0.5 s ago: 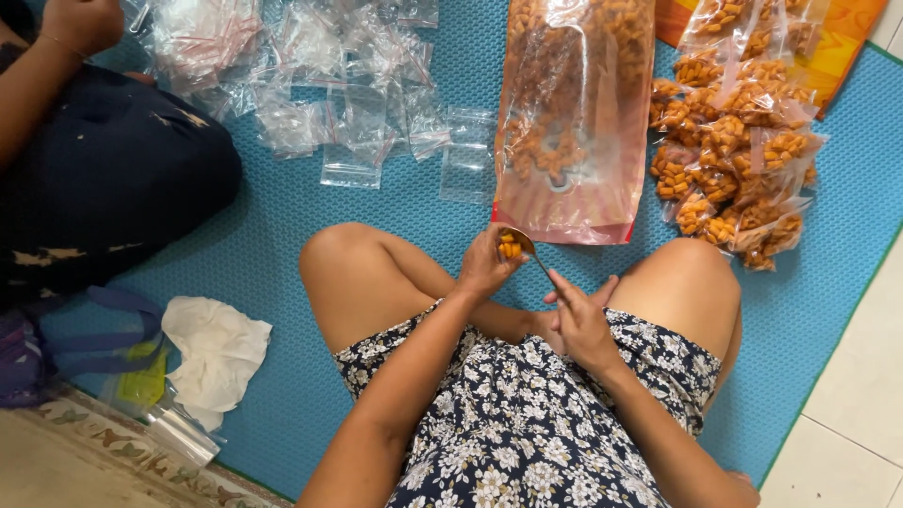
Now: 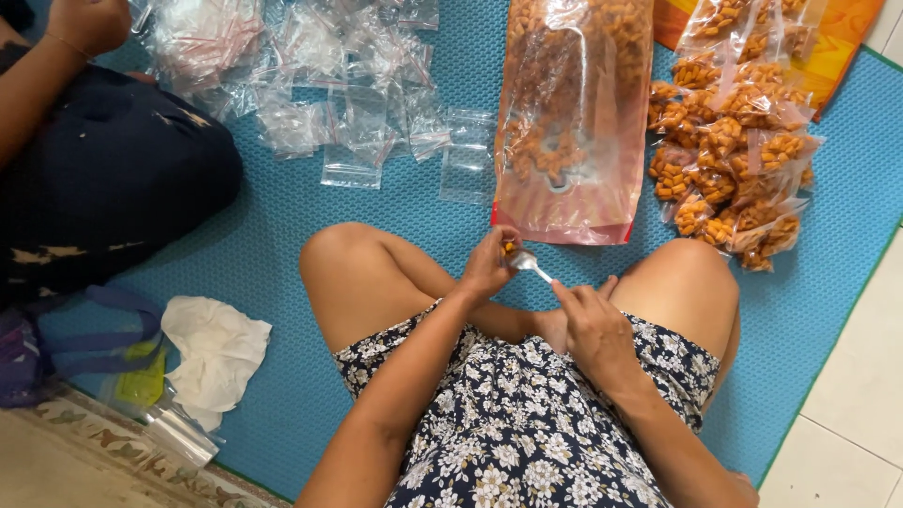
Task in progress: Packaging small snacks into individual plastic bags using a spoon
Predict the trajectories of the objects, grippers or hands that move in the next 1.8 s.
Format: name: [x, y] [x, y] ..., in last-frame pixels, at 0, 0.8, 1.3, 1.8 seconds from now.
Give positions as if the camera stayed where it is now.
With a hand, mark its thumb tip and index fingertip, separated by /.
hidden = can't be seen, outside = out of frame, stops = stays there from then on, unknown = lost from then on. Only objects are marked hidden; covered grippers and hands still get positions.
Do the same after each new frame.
metal spoon: [542, 274] [546, 246] [562, 213] [535, 211]
right hand: [574, 312]/[554, 286] [588, 292]/[561, 262] [569, 233]/[565, 218] [534, 224]/[537, 209]

